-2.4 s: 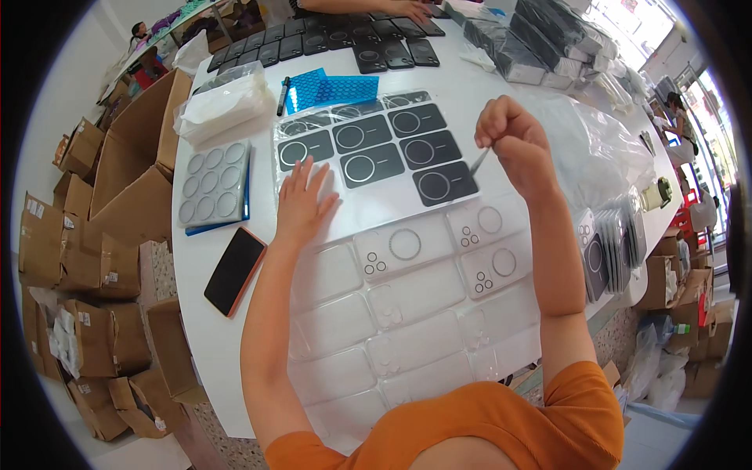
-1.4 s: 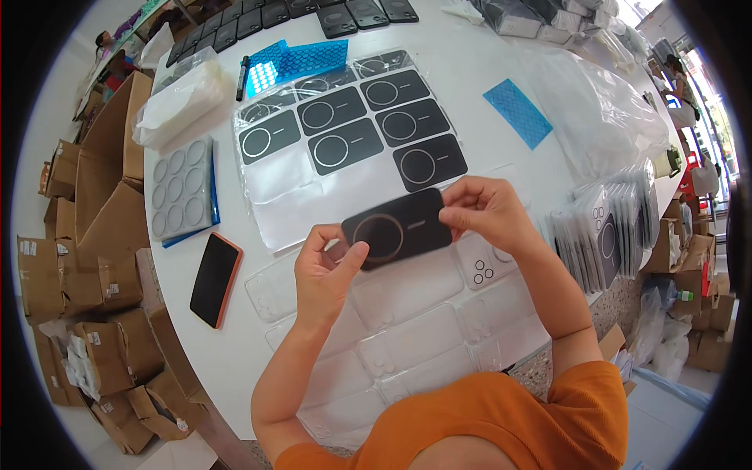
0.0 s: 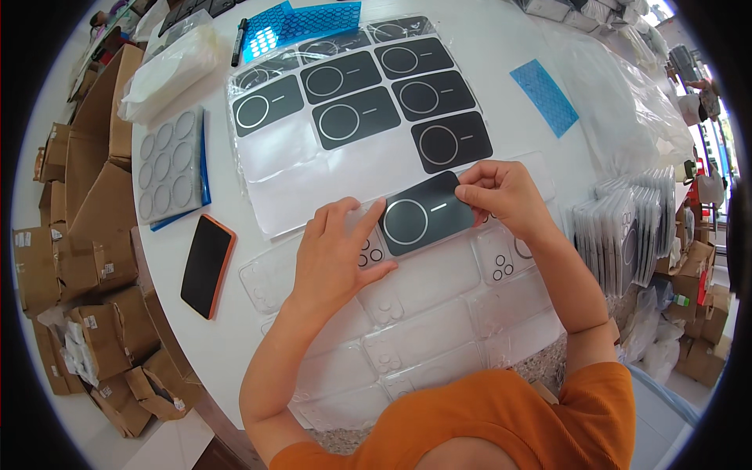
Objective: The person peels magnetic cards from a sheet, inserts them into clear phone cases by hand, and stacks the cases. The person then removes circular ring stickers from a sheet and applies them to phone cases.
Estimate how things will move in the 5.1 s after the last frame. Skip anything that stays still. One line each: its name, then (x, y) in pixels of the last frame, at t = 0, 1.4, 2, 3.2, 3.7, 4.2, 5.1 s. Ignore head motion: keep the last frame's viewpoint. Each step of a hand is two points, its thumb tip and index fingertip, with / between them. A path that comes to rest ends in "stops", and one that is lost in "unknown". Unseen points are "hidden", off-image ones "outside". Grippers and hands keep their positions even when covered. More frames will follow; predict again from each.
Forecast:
black magnetic card with white ring: (425, 214) (422, 218) (421, 218) (422, 230) (428, 284) (466, 349) (462, 352)
clear phone case with camera rings: (409, 230) (412, 223) (411, 223) (410, 247) (422, 321) (472, 385) (470, 377)
left hand: (383, 263)/(383, 203) (414, 252)/(405, 196) (417, 250)/(399, 201) (414, 264)/(420, 202) (381, 317)/(351, 275) (417, 377)/(403, 335) (418, 368)/(408, 333)
right hand: (459, 190)/(460, 189) (454, 201)/(458, 194) (457, 199)/(461, 196) (474, 216)/(458, 215) (485, 310)/(463, 268) (516, 317)/(500, 316) (505, 328)/(492, 329)

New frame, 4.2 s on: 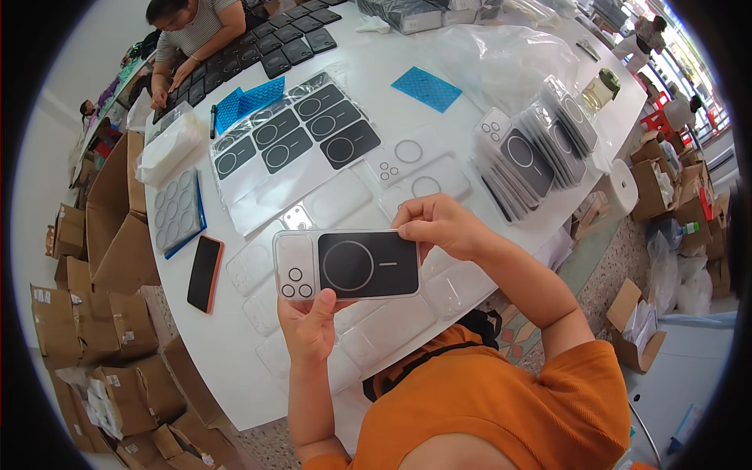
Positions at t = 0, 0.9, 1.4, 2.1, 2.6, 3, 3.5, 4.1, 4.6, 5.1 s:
black magnetic card with white ring: (368, 264) (379, 280) (378, 279) (381, 280) (380, 279) (383, 281) (393, 289) (394, 325) (412, 334) (384, 283)
clear phone case with camera rings: (348, 264) (361, 277) (362, 276) (366, 278) (366, 278) (366, 282) (378, 306) (390, 341) (408, 350) (369, 290)
left hand: (327, 287)/(315, 259) (338, 292)/(329, 269) (335, 288)/(328, 268) (337, 288)/(333, 271) (338, 290)/(332, 273) (342, 298)/(330, 280) (364, 326)/(362, 299) (391, 303)/(398, 306) (413, 315)/(416, 315) (378, 305)/(381, 287)
right hand: (401, 229)/(394, 236) (415, 254)/(405, 259) (426, 262)/(403, 260) (420, 257)/(405, 262) (421, 273)/(399, 256) (423, 261)/(399, 252) (418, 250)/(395, 239) (424, 282)/(398, 276) (417, 289)/(411, 295) (412, 246)/(411, 263)

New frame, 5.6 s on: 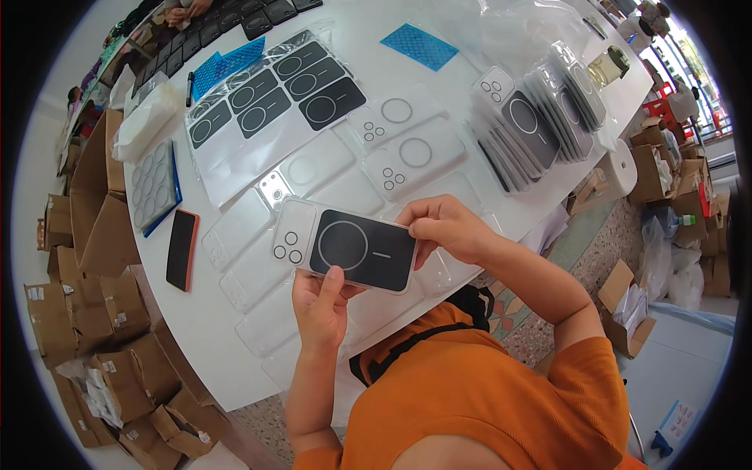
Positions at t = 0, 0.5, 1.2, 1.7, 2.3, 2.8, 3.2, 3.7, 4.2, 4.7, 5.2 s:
black magnetic card with white ring: (362, 250) (375, 262) (512, 116) (527, 113) stops
clear phone case with camera rings: (344, 244) (358, 254) (502, 97) (515, 100) stops
black magnetic card with white ring: (263, 113) (263, 113) (263, 113) (263, 113) (263, 113) (263, 113) (263, 113) (263, 113) (265, 112) (323, 141) (347, 138)
left hand: (333, 268)/(330, 248) (348, 273)/(347, 248) (378, 246)/(370, 210) (273, 233)/(262, 207) (277, 230)/(263, 208) (230, 179)/(216, 162) (237, 137)/(230, 122) (236, 136)/(230, 121) (236, 134)/(230, 119) (322, 155)/(307, 140) (319, 148)/(305, 138)
right hand: (412, 228)/(396, 236) (398, 235)/(402, 251) (500, 147)/(528, 71) (403, 158)/(402, 109) (391, 167)/(390, 130) (308, 129)/(297, 99) (258, 138)/(244, 120) (248, 121)/(246, 121) (251, 105)/(245, 100) (316, 130)/(304, 118) (389, 117)/(388, 117)

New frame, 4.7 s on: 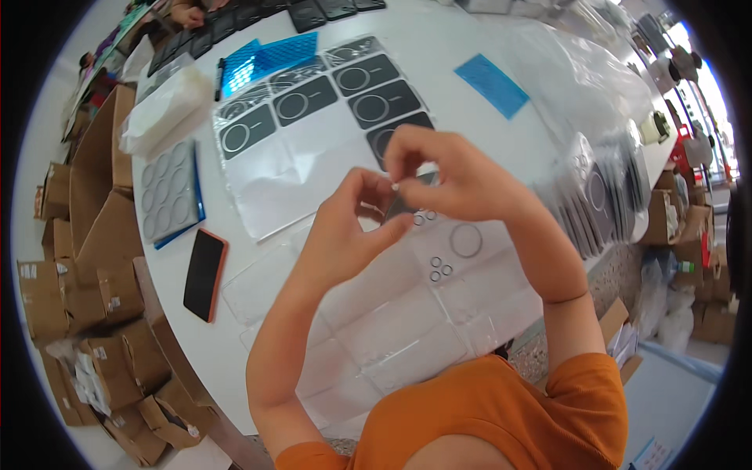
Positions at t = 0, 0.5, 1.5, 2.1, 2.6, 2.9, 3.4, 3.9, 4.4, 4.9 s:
black magnetic card with white ring: (408, 197) (432, 194) (463, 187) (462, 185) (461, 185) (457, 188) (456, 188) (457, 186) (440, 195) (456, 267)
clear phone case with camera rings: (438, 207) (438, 207) (438, 207) (438, 207) (438, 207) (449, 200) (446, 196) (445, 191) (417, 196) (432, 264)
left hand: (409, 217)/(388, 190) (406, 208)/(385, 187) (427, 229)/(411, 181) (425, 227)/(429, 175) (425, 224)/(432, 175) (435, 223)/(433, 173) (448, 217)/(447, 167) (448, 214)/(456, 162) (416, 228)/(360, 165) (411, 288)/(396, 252)
right hand: (411, 190)/(398, 172) (480, 182)/(476, 179) (493, 166)/(495, 172) (491, 166)/(492, 172) (490, 169)/(491, 173) (489, 173)/(492, 174) (488, 174)/(493, 176) (490, 166)/(498, 171) (488, 222)/(475, 201) (513, 249)/(494, 234)

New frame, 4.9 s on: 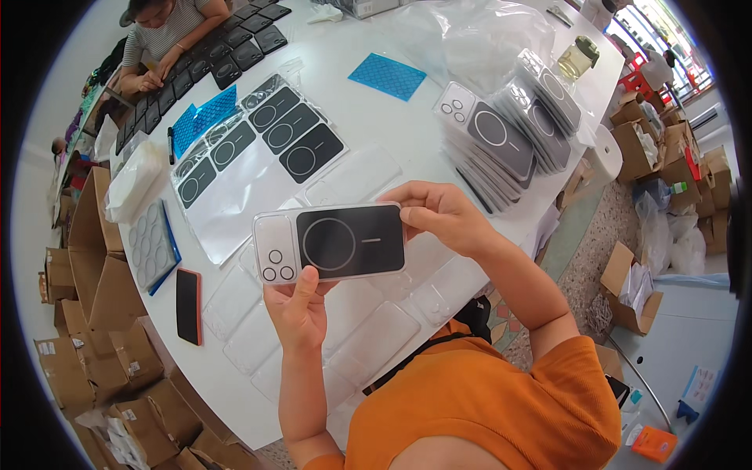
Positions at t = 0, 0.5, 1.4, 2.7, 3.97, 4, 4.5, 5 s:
black magnetic card with white ring: (350, 241) (378, 282) (495, 130) (503, 132) stops
clear phone case with camera rings: (330, 243) (357, 280) (482, 120) stops
left hand: (310, 266)/(297, 241) (332, 301)/(324, 269) (352, 262)/(329, 224) (187, 198)/(187, 194) (169, 166)/(177, 169) (169, 166)/(177, 168) (171, 170)/(175, 172) (172, 177)/(179, 176)
right hand: (402, 210)/(382, 203) (418, 248)/(417, 254) (481, 148)/(487, 73) (187, 195)/(189, 181) (185, 182)/(178, 163) (185, 182)/(177, 162) (184, 186)/(177, 170) (188, 190)/(177, 174)

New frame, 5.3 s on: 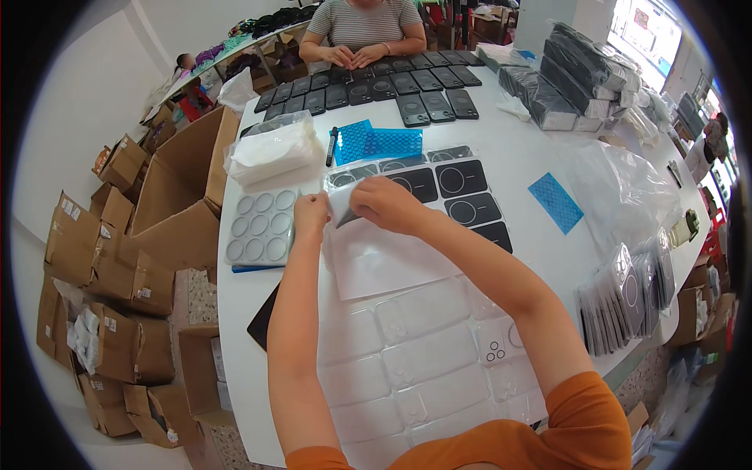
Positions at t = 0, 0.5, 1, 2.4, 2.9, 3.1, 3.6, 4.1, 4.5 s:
black magnetic card with white ring: (350, 206) (454, 236) (483, 320) (523, 330) (523, 330) (522, 331) (517, 332) stops
left hand: (324, 189)/(329, 204) (388, 201)/(364, 180) (478, 324)/(462, 319) (497, 363)/(494, 321) (495, 360)/(509, 319) (495, 359)/(510, 318) (504, 358)/(512, 317) (511, 355)/(514, 315) (510, 355)/(519, 316)
right hand: (361, 211)/(360, 207) (476, 225)/(475, 219) (535, 314)/(532, 303) (554, 317)/(554, 318) (553, 319)/(552, 319) (552, 319)/(552, 320) stops

